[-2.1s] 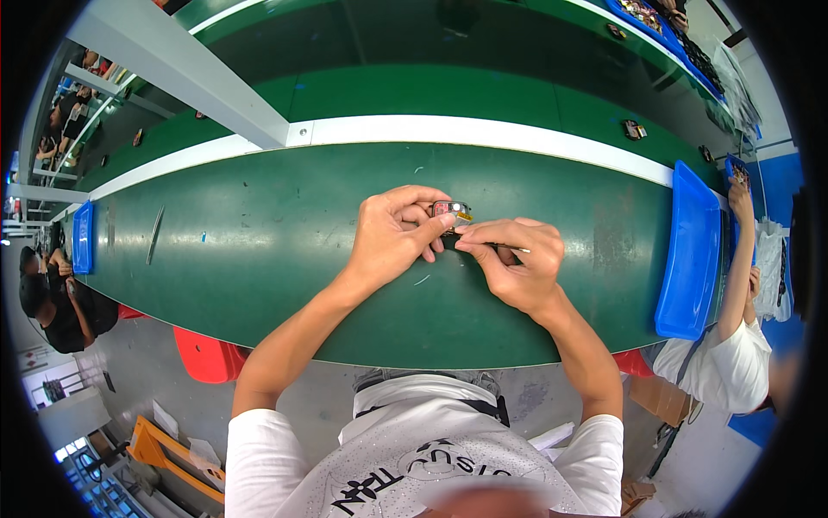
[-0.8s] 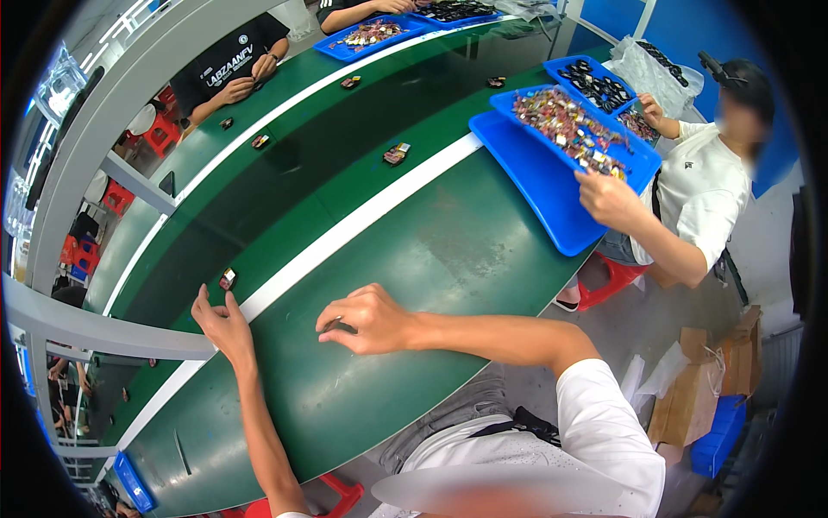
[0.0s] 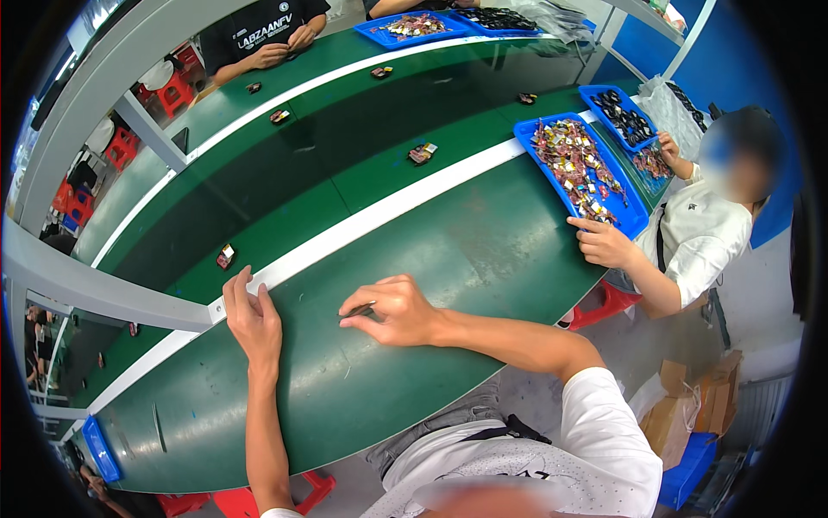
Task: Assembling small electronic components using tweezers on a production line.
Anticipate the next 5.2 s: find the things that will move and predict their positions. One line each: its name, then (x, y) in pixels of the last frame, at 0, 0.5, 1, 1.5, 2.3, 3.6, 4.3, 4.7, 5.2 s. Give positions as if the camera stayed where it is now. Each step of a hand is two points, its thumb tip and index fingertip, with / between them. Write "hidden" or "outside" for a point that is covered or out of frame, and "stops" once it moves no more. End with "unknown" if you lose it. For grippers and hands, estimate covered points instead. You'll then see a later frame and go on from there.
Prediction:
black tweezers: (360, 311) (361, 311) (373, 306) (393, 297) (391, 308) (393, 306) (393, 285) (389, 281) (385, 290)
small black electronic module with battery: (422, 153) (422, 153) (422, 153) (422, 153) (422, 153) (422, 153) (422, 153) (422, 153) (337, 209)
left hand: (259, 289)/(250, 268) (267, 285)/(267, 282) (315, 303)/(310, 314) (369, 322)/(362, 310) (374, 328)/(364, 315) (372, 321)/(365, 307) (317, 289)/(318, 274) (338, 184)/(338, 195) (330, 203)/(325, 215)
right hand: (346, 323)/(350, 313) (349, 322)/(352, 312) (360, 318)/(362, 309) (380, 304)/(382, 298) (377, 315)/(376, 308) (379, 315)/(380, 308) (378, 295)/(379, 285) (374, 292)/(377, 285) (372, 300)/(375, 292)

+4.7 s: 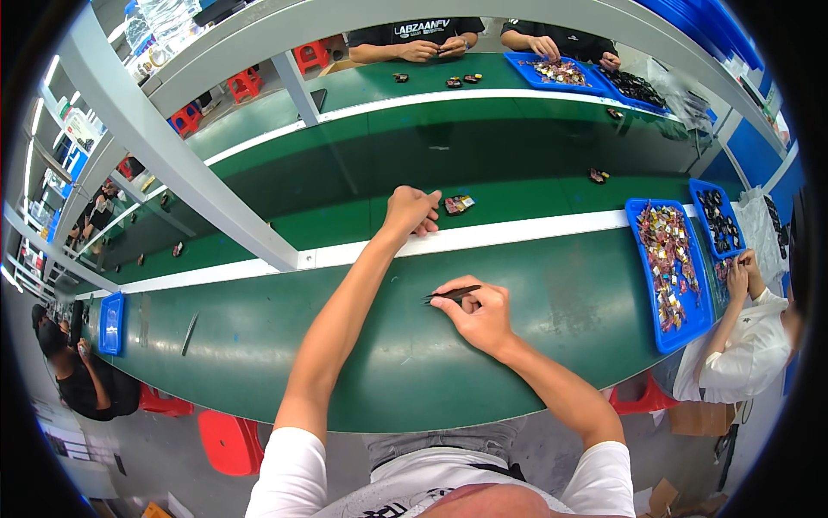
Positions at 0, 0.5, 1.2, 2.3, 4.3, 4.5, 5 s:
small black electronic module with battery: (458, 203) (433, 219) (389, 297) (397, 299) stops
left hand: (440, 196)/(437, 206) (428, 210)/(420, 219) (409, 299)/(407, 290) (415, 308)/(415, 295) (412, 302)/(417, 295) stops

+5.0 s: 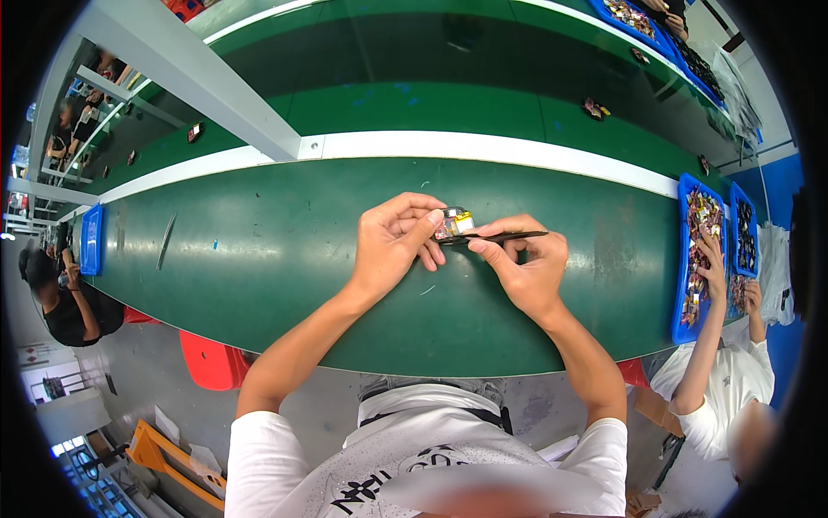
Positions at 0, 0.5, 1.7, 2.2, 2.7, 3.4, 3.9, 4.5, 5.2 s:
black tweezers: (497, 237) (498, 247) (496, 257) (493, 259) (484, 233) (474, 243) (473, 244) (494, 236) (510, 230)
small black electronic module with battery: (454, 224) (454, 228) (453, 230) (453, 232) (387, 100) (349, 96) stops
small black electronic module with battery: (594, 109) (594, 109) (594, 109) (594, 109) (594, 109) (594, 109) (584, 100) (471, 233) (460, 224)
left hand: (438, 213)/(443, 209) (439, 215)/(445, 211) (449, 231)/(447, 218) (449, 230)/(445, 219) (386, 96)/(382, 92) (505, 75)/(504, 77) (510, 80)/(505, 82) (436, 196)/(437, 193) (447, 217)/(449, 205)
right hand: (474, 241)/(482, 231) (470, 247)/(478, 242) (471, 252)/(475, 254) (469, 253)/(472, 254) (465, 237)/(476, 232) (458, 244)/(466, 240) (458, 245)/(466, 240) (468, 246)/(475, 233) (486, 232)/(495, 225)

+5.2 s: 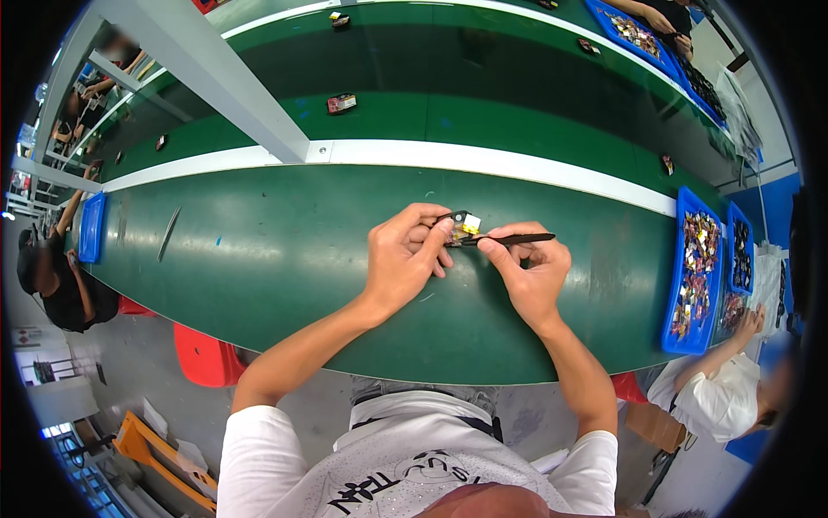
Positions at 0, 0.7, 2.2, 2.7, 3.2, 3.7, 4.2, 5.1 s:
black tweezers: (507, 240) (510, 232) (513, 246) (509, 248) (510, 251) (510, 247) (502, 252) (501, 267)
right hand: (484, 241)/(493, 234) (488, 234)/(492, 226) (487, 245)/(493, 241) (483, 249)/(489, 249) (485, 252)/(489, 250) (487, 247)/(498, 240) (479, 254)/(490, 246) (476, 259)/(480, 260)

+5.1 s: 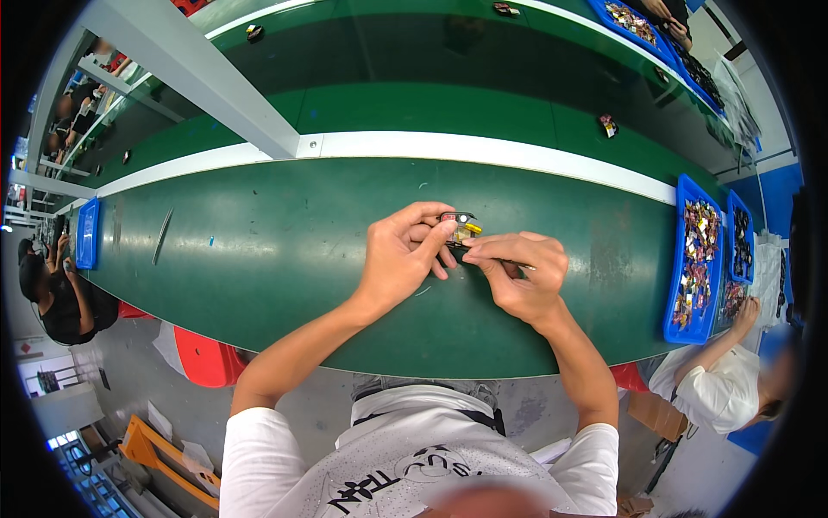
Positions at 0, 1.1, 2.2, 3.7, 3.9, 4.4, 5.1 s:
black tweezers: (499, 260) (488, 258) (458, 255) (515, 219) (510, 220) (500, 233) (497, 226)
small black electronic module with battery: (459, 232) (456, 232) (350, 91) stops
small black electronic module with battery: (608, 126) (608, 126) (608, 126) (438, 227) (439, 222) (449, 227) (456, 228)
left hand: (452, 224)/(455, 214) (447, 227)/(447, 216) (549, 90)/(542, 89) (440, 210)/(443, 202) (435, 214)/(437, 205) (443, 224)/(444, 212) (441, 230)/(447, 214)
right hand: (473, 251)/(477, 253) (469, 252)/(471, 253) (445, 255)/(452, 253) (499, 219)/(508, 213) (490, 224)/(497, 215) (475, 237)/(484, 227) (478, 230)/(484, 223)

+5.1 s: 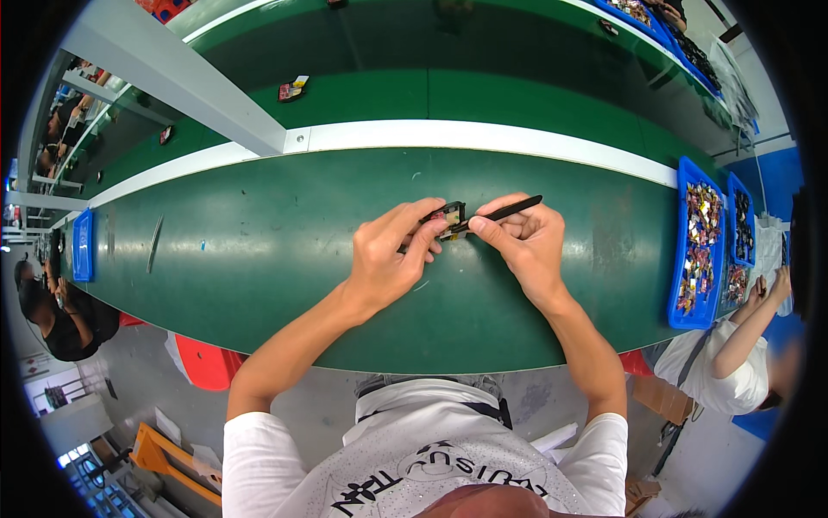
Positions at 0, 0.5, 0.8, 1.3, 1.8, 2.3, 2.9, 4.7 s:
black tweezers: (494, 215) (500, 215) (509, 219) (506, 233) (507, 234) (504, 236) (498, 233) (520, 205)
small black electronic module with battery: (449, 221) (452, 222) (455, 225) (450, 218) (450, 217) (448, 217) (449, 220) (426, 131)
left hand: (435, 221)/(440, 204) (440, 220)/(443, 204) (442, 215)/(447, 206) (441, 215)/(444, 202) (442, 214)/(445, 203) (439, 212)/(442, 201) (434, 213)/(439, 204) (420, 125)/(413, 121)
right hand: (474, 220)/(479, 212) (476, 220)/(482, 214) (481, 227)/(487, 219) (476, 233)/(484, 228) (476, 233)/(485, 229) (474, 235)/(484, 229) (473, 235)/(482, 225) (494, 203)/(504, 196)

